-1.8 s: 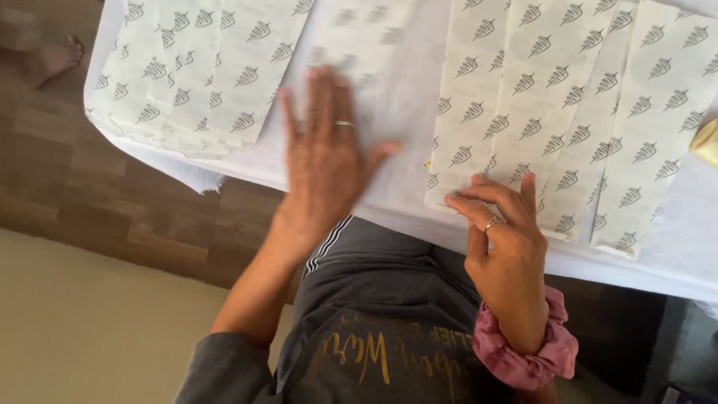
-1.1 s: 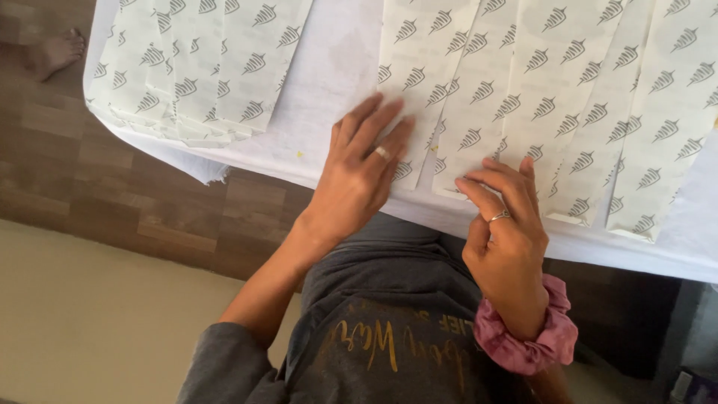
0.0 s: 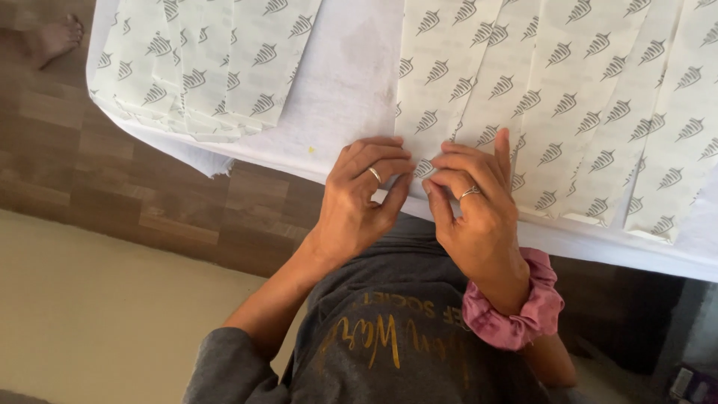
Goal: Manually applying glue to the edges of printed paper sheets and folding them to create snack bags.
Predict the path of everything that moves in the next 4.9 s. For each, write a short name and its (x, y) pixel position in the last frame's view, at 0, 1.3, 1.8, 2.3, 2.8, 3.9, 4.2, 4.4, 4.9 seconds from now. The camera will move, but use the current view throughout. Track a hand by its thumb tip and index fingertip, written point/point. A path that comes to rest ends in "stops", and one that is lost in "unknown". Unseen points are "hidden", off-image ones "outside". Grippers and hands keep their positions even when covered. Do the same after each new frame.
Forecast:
white printed paper bag: hidden hidden hidden hidden hidden (313, 33) (321, 42) (319, 43) (312, 52)
left hand: (409, 171)/(412, 170) (378, 141)/(381, 105) (345, 177)/(351, 160) (347, 158)/(349, 153) (311, 145)/(334, 141) (338, 111)/(301, 75) (318, 114)/(320, 85) (331, 108)/(323, 79) (289, 167)/(283, 140)
right hand: (429, 172)/(431, 180) (442, 181)/(426, 169) (365, 174)/(370, 168) (368, 159)/(371, 170) (376, 162)/(372, 166) (380, 167)/(368, 165) (385, 164)/(360, 158) (384, 165)/(360, 157) (303, 165)/(304, 151)

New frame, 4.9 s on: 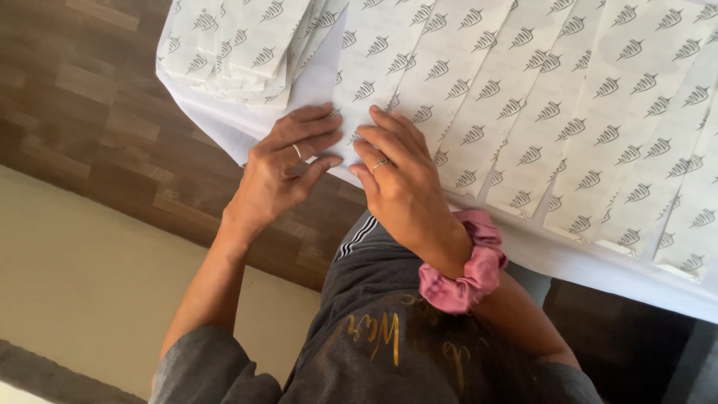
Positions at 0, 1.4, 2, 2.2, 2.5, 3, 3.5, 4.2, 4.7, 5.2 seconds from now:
white printed paper bag: (378, 54) (385, 40) (395, 37) stops
left hand: (340, 159)/(340, 133) (329, 137)/(344, 135) (342, 144)/(366, 149) (374, 152)/(400, 156) (489, 155)/(520, 164) (667, 211)/(668, 210) (665, 240)/(673, 249) (631, 270)/(669, 250) (631, 270)/(671, 249) (662, 264)/(668, 254)
right hand: (354, 159)/(358, 146) (365, 150)/(363, 147) (458, 168)/(459, 156) (606, 175)/(615, 167) outside outside outside outside outside outside

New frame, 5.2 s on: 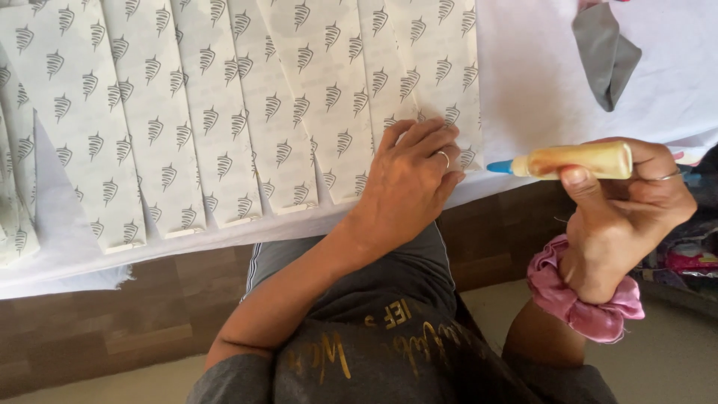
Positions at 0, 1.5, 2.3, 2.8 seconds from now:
yellowish glue bottle with blue tip: (567, 162) (572, 149) (436, 175) (447, 171)
left hand: (455, 169)/(450, 159) (377, 161)/(389, 166) (397, 201)/(392, 162) (383, 164)/(391, 162)
right hand: (566, 161)/(588, 145) (594, 147)/(581, 160) (432, 179)/(449, 157) (442, 177)/(459, 154)

